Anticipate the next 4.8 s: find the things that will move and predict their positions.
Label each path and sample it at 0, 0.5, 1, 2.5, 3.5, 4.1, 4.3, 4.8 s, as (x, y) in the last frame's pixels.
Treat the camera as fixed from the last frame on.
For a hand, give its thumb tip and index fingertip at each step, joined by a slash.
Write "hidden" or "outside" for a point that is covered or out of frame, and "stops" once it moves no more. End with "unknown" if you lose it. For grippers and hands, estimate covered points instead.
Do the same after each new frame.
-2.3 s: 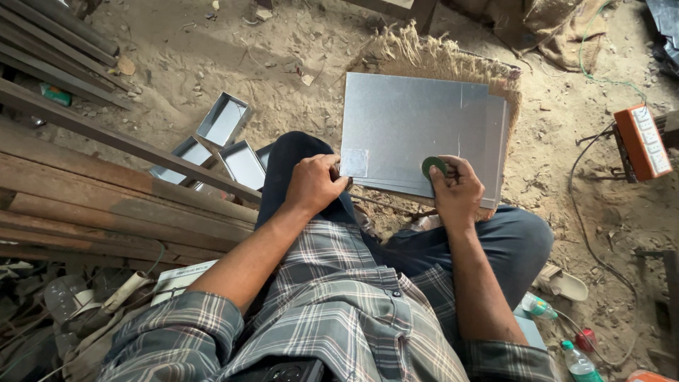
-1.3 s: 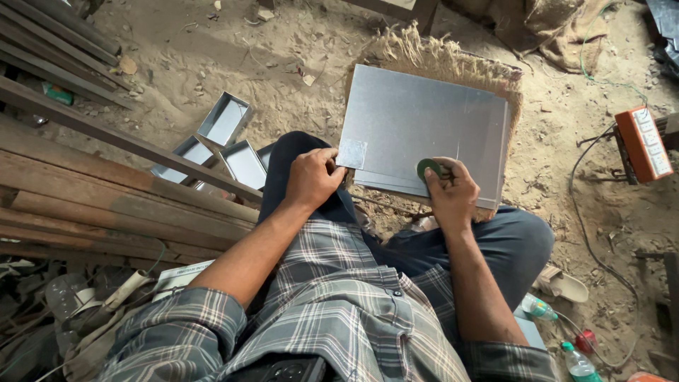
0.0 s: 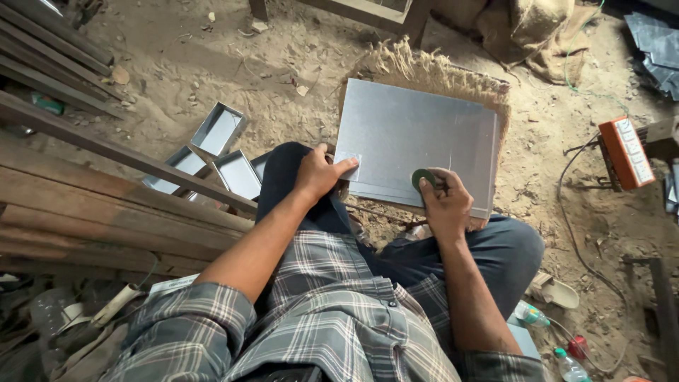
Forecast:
green abrasive disc: (423, 180) (383, 163) (367, 154) (367, 156) (366, 179) (413, 182) (415, 180) (422, 179)
left hand: (354, 162)/(336, 158) (348, 163)/(339, 155) (353, 163)/(340, 150) (352, 163)/(342, 156) (354, 164)/(345, 155) (336, 170)/(331, 161) (345, 181)/(339, 168) (346, 176)/(341, 172)
right hand: (423, 179)/(430, 171) (382, 161)/(387, 150) (359, 160)/(372, 136) (365, 160)/(371, 139) (362, 177)/(365, 161) (410, 181)/(422, 163) (411, 179)/(423, 162) (418, 177)/(430, 159)

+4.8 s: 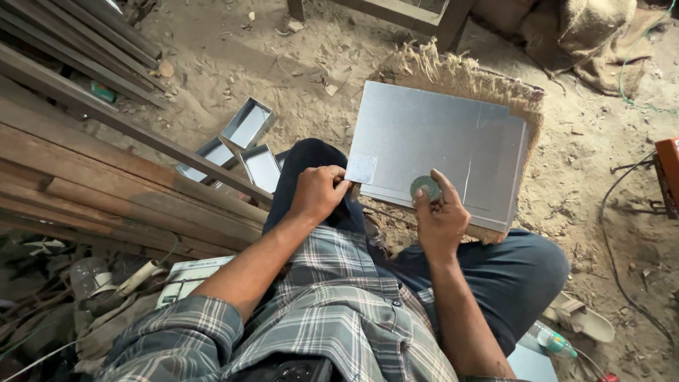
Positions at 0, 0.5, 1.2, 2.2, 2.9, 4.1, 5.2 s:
green abrasive disc: (425, 190) (423, 191) (404, 180) (379, 160) (353, 155) (345, 152) (419, 152)
left hand: (350, 179)/(346, 175) (345, 180)/(342, 173) (355, 172)/(344, 167) (359, 174)/(347, 174) (357, 172)/(353, 165) (355, 172)/(347, 169) (349, 154)/(347, 157)
right hand: (422, 188)/(436, 171) (418, 189)/(433, 171) (393, 177)/(398, 176) (358, 146)/(358, 140) (341, 146)/(339, 138) (341, 148)/(336, 135) (395, 175)/(418, 141)

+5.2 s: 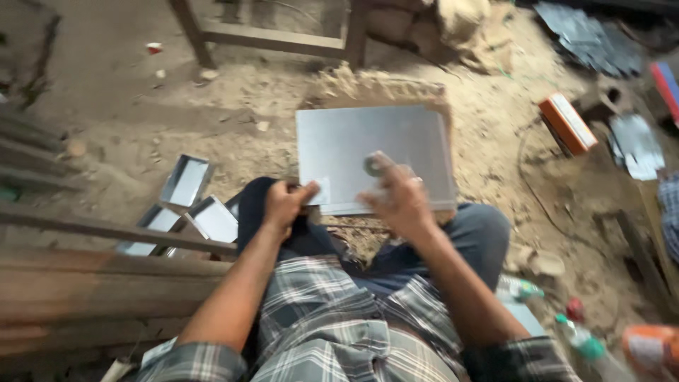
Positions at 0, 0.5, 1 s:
green abrasive disc: (375, 166) (395, 164) (395, 164)
left hand: (311, 183)/(310, 187) (268, 189)/(251, 170) unknown

